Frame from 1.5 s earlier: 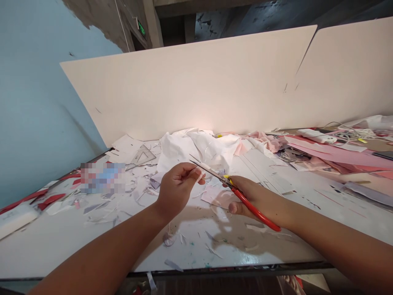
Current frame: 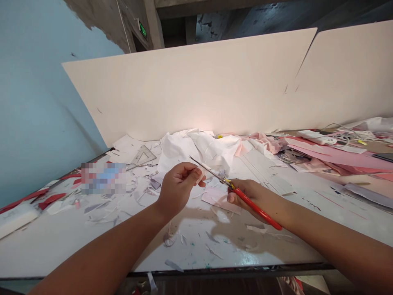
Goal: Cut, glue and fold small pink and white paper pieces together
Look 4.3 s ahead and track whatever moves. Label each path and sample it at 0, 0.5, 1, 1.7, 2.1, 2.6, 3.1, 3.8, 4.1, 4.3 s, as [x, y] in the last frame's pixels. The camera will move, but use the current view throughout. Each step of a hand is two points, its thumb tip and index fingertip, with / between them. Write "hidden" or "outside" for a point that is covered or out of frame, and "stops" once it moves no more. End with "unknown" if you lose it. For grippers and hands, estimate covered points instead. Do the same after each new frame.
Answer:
red and yellow scissors: [235, 189] [233, 189] [233, 188] [237, 177] [235, 180] [233, 181] [231, 183] [223, 185] [229, 179] [229, 178]
small white paper piece: [201, 170] [201, 170] [200, 168] [217, 190] [218, 196] [215, 193] [216, 195] [206, 188] [212, 194] [216, 197]
left hand: [201, 169]/[199, 174] [201, 168]/[199, 173] [200, 168]/[199, 173] [220, 191]/[219, 187] [224, 198]/[223, 196] [210, 184]/[210, 190] [210, 189]/[209, 190] [199, 184]/[197, 184] [209, 189]/[205, 189] [211, 193]/[208, 191]
right hand: [226, 202]/[236, 202] [224, 201]/[238, 206] [224, 199]/[238, 205] [222, 189]/[237, 205] [218, 191]/[234, 205] [220, 192]/[231, 197] [222, 190]/[232, 193] [223, 192]/[231, 193] [226, 184]/[231, 187] [223, 189]/[231, 187]

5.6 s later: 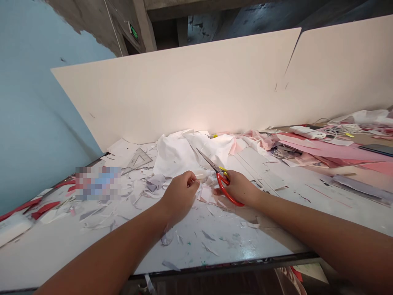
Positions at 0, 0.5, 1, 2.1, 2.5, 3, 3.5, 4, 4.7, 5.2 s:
red and yellow scissors: [221, 175] [219, 175] [219, 176] [245, 175] stops
small white paper piece: [200, 188] [206, 192] [206, 193] [205, 193] [203, 191] [202, 192] [202, 186] [204, 183] stops
pink paper rectangle: [210, 196] [210, 196] [210, 196] [210, 196] [210, 196] [208, 187] [215, 183] [215, 182] [216, 183] [215, 179]
left hand: [198, 183]/[197, 188] [203, 194]/[207, 190] [201, 191]/[206, 190] [207, 195]/[206, 189] [205, 196]/[205, 191] [206, 195]/[204, 181] [202, 179]/[200, 180] [202, 179]/[198, 180] [204, 182]/[197, 173] [202, 184]/[200, 183]
right hand: [215, 191]/[226, 184] [215, 191]/[225, 185] [214, 187]/[224, 186] [218, 183]/[222, 187] [214, 190]/[213, 188] [213, 192]/[212, 188] [211, 174]/[211, 169] [211, 170]/[212, 177] [211, 174]/[211, 175] [213, 164]/[215, 163]

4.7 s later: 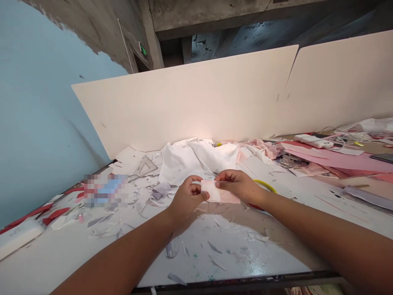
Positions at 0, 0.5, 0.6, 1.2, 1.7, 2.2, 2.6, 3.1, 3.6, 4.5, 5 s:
small white paper piece: [211, 193] [212, 193] [210, 189] [207, 194] [209, 196] [206, 196] [202, 198] [212, 201] [213, 191] [210, 196] [215, 208]
pink paper rectangle: [223, 193] [221, 189] [220, 185] [216, 182] [216, 182] [216, 179] [214, 180] [220, 190] stops
left hand: [210, 192]/[203, 182] [209, 194]/[206, 193] [207, 191]/[204, 190] [207, 195]/[205, 189] [207, 195]/[205, 191] [201, 190]/[200, 191] [206, 193]/[205, 197] [207, 194]/[208, 199] [216, 194]/[212, 193] [205, 192]/[203, 191] [207, 203]/[210, 199]
right hand: [217, 183]/[216, 184] [219, 173]/[221, 172] [219, 173]/[220, 175] [213, 187]/[216, 181] [215, 189]/[216, 184] [218, 188]/[218, 180] [223, 182]/[222, 165] [212, 194]/[208, 188] [213, 196]/[211, 180] [218, 196]/[220, 196] [220, 176]/[213, 175]

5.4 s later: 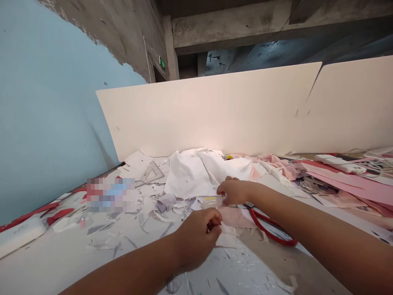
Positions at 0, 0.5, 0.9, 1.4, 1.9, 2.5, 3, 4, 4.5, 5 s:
small white paper piece: [227, 237] [226, 236] [225, 220] [218, 216] [230, 221] [223, 228] [212, 225] [231, 228] [230, 221] [221, 212]
glue bottle with yellow label: [212, 201] [216, 183] [246, 189] [264, 218] [262, 232] [260, 242] [266, 224] [257, 231] [254, 228] [251, 221]
left hand: [217, 229]/[221, 229] [217, 229]/[220, 229] [218, 220]/[215, 214] [216, 214]/[212, 213] [222, 222]/[221, 222] [213, 224]/[215, 224] [208, 219]/[208, 219] [224, 214]/[225, 221] [230, 221]/[223, 220] [219, 212]/[217, 209]
right hand: [225, 204]/[218, 198] [222, 183]/[222, 179] [245, 171]/[244, 172] [254, 190]/[251, 192] [246, 206]/[240, 193] [239, 218]/[233, 204] [251, 199]/[247, 196] [236, 223]/[238, 214] [234, 216]/[240, 213] [242, 209]/[244, 202]

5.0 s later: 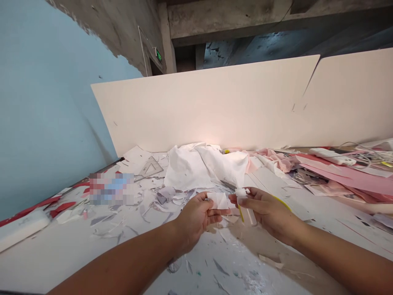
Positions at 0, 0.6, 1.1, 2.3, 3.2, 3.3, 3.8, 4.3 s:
glue bottle with yellow label: [246, 208] [244, 192] [250, 178] [217, 174] [217, 174] [218, 174] [221, 166] [230, 160]
left hand: [216, 201]/[215, 199] [209, 191]/[211, 197] [204, 186]/[208, 190] [201, 184]/[212, 194] [205, 185]/[217, 191] [204, 185]/[217, 191] [204, 185]/[221, 190] [204, 185]/[218, 192]
right hand: [238, 197]/[240, 191] [242, 196]/[243, 178] [254, 176]/[258, 166] [216, 171]/[213, 163] [217, 169]/[215, 164] [216, 169]/[215, 165] [221, 157]/[224, 156] [235, 146]/[226, 148]

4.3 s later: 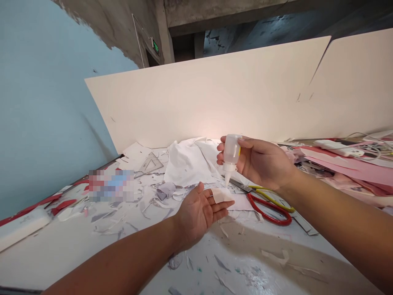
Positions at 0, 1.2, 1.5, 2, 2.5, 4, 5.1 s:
glue bottle with yellow label: [231, 155] [218, 168] [219, 167] [221, 167] [223, 165] [225, 169] [227, 170]
left hand: [204, 181]/[219, 187] [203, 181]/[221, 187] [204, 182]/[225, 189] stops
right hand: [236, 139]/[227, 141] [215, 161]/[213, 163] [215, 160]/[215, 163] [216, 160]/[218, 163] [224, 158]/[221, 152] [220, 168]/[224, 159] [221, 166]/[229, 162]

